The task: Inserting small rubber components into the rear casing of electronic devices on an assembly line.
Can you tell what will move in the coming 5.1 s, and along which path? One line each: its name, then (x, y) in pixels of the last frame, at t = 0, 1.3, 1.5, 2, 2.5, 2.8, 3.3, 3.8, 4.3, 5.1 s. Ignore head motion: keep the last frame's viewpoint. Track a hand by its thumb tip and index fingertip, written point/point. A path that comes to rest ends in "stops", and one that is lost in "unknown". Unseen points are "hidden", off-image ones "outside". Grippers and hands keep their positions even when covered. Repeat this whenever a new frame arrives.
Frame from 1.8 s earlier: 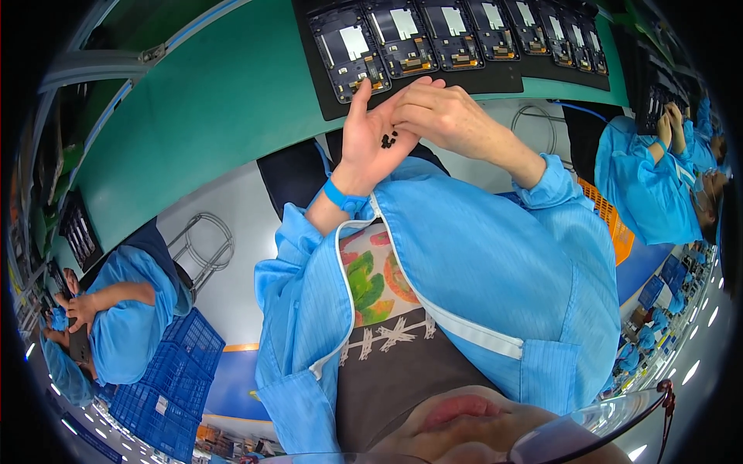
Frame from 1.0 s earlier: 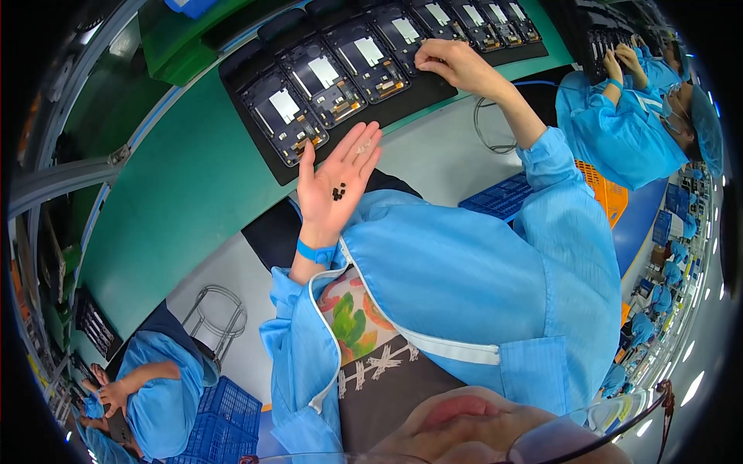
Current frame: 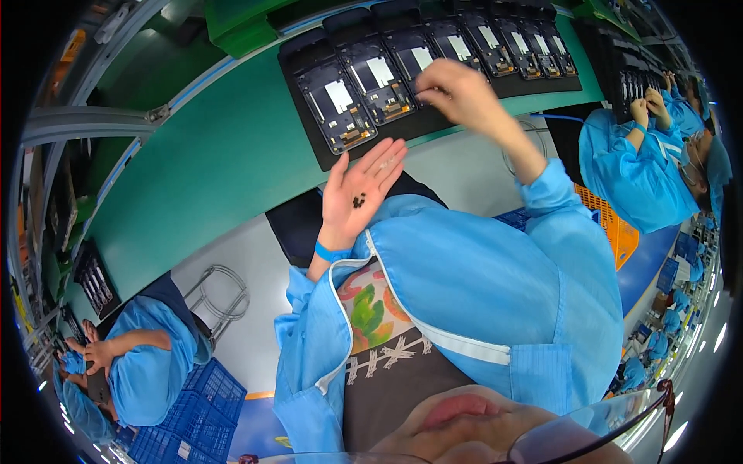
bunch of small black rubber parts: (359, 201) (335, 228) (335, 220) (323, 214) (328, 193) (335, 186) hidden hidden hidden hidden
black mat with four device casings: (383, 84) (383, 84) (383, 84) (383, 84) (459, 71) (463, 65) (476, 63) (473, 80) (426, 85) (452, 83)
black device casing with white label: (490, 41) (490, 41) (490, 41) (490, 41) (490, 41) (490, 41) (490, 41) (490, 41) (512, 35) (560, 12)
left hand: (346, 152)/(391, 143) (331, 191)/(362, 175) (334, 182)/(364, 168) (327, 175)/(347, 157) (336, 154)/(347, 143) (345, 148)/(356, 141) (356, 135)/(364, 124) (339, 174)/(347, 153) (330, 176)/(337, 160) (321, 176)/(327, 156)
right hand: (422, 96)/(422, 86) (361, 145)/(353, 138) (413, 114)/(407, 103) (503, 97)/(517, 95) (495, 93)/(504, 95) (500, 97)/(510, 98) (511, 102)/(514, 87) (500, 122)/(505, 101) (501, 56)/(517, 35) (481, 97)/(493, 96)

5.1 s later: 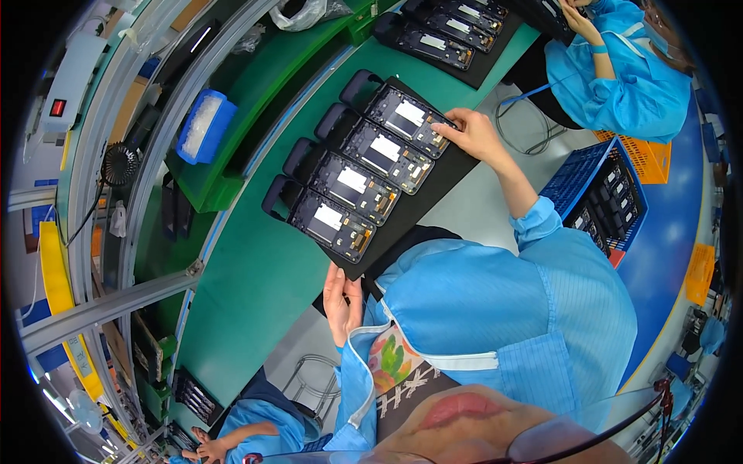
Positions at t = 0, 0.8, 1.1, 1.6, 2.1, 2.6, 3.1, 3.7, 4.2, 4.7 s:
black mat with four device casings: (374, 169) (388, 157) (387, 156) (385, 153) (380, 155) (382, 153) (381, 153) (380, 152) (377, 151) (374, 153)
left hand: (339, 270)/(338, 251) (352, 260)/(354, 242) (355, 261)/(356, 243) (357, 261)/(358, 243) stops
right hand: (435, 128)/(449, 115) (411, 46)/(411, 42) (399, 44)/(403, 39) (411, 38)/(415, 33) (412, 28)/(413, 23) (413, 32)/(414, 26) (407, 35)/(406, 32) (404, 43)/(404, 39) (404, 43)/(407, 40) (427, 62)/(430, 61)

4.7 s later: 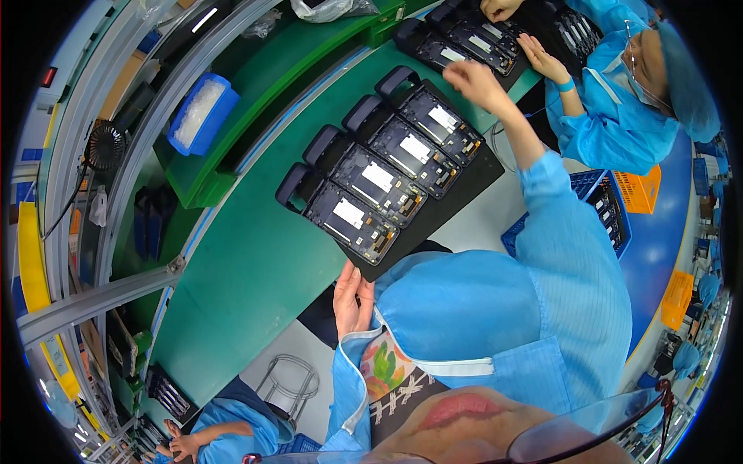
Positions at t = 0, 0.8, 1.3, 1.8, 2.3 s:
bunch of small black rubber parts: hidden hidden hidden (218, 283) (216, 255)
black mat with four device casings: (397, 168) (306, 250) stops
left hand: (355, 272)/(357, 251) (368, 204)/(367, 189) (352, 247)/(367, 227) (189, 270)/(187, 246) (187, 246)/(195, 211)
right hand: (444, 75)/(446, 74) (353, 194)/(341, 192) (333, 188)/(333, 178) (218, 344)/(206, 343) (239, 414)/(209, 423)

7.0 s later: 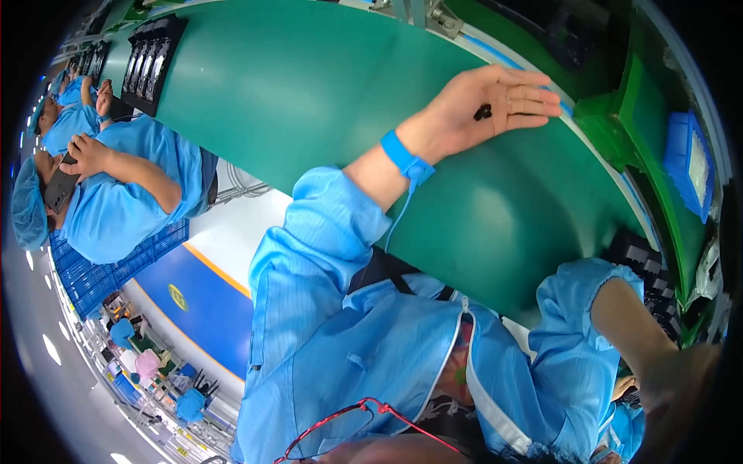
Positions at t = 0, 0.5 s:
bunch of small black rubber parts: (483, 113) (498, 109)
left hand: (515, 70)/(551, 85) (530, 68)/(563, 86)

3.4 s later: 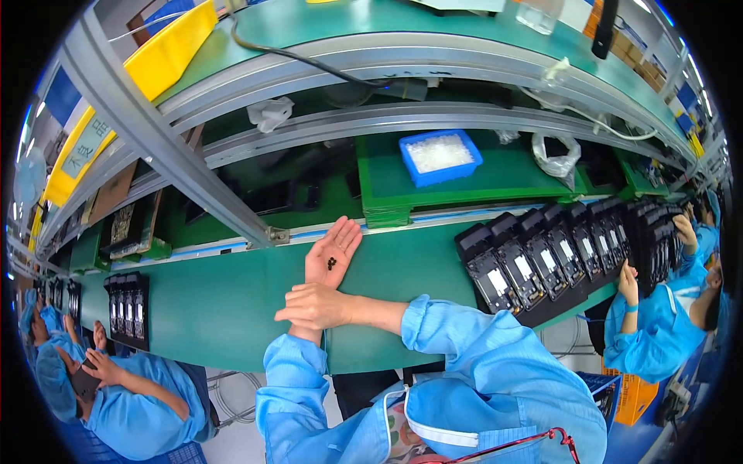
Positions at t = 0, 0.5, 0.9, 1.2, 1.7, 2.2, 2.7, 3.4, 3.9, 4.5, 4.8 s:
bunch of small black rubber parts: (332, 263) (343, 254) (344, 257) (347, 253) (345, 252) stops
left hand: (327, 233)/(344, 216) (342, 225)/(357, 214) (346, 225)/(364, 216) (344, 224)/(362, 214) (348, 222)/(366, 213) (345, 218)/(362, 209) stops
right hand: (293, 316)/(283, 312) (297, 317)/(301, 314) (299, 318)/(303, 314) (296, 319)/(300, 316) (292, 313)/(294, 308) (456, 110)/(459, 84) (476, 96)/(488, 66) (479, 87)/(494, 58) (475, 90)/(489, 61) (479, 88)/(498, 62) (482, 82)/(497, 58)

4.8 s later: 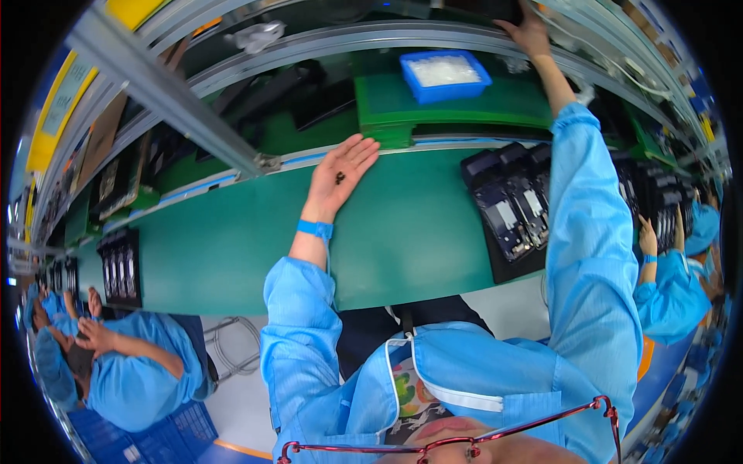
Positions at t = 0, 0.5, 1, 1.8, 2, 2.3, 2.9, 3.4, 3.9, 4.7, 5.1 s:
bunch of small black rubber parts: (340, 177) (345, 174) (345, 176) (339, 178) (339, 177) (338, 176) (325, 176) stops
left hand: (345, 142)/(363, 135) (349, 140)/(368, 134) (349, 142)/(367, 135) (345, 146)/(362, 137) (343, 146)/(361, 137) (339, 145)/(359, 136) (332, 144)/(347, 135) stops
right hand: (496, 16)/outside (496, 18)/outside (491, 14)/(500, 2) (480, 15)/(496, 0) (481, 16)/(496, 3) (477, 13)/outside (474, 11)/(488, 1) stops

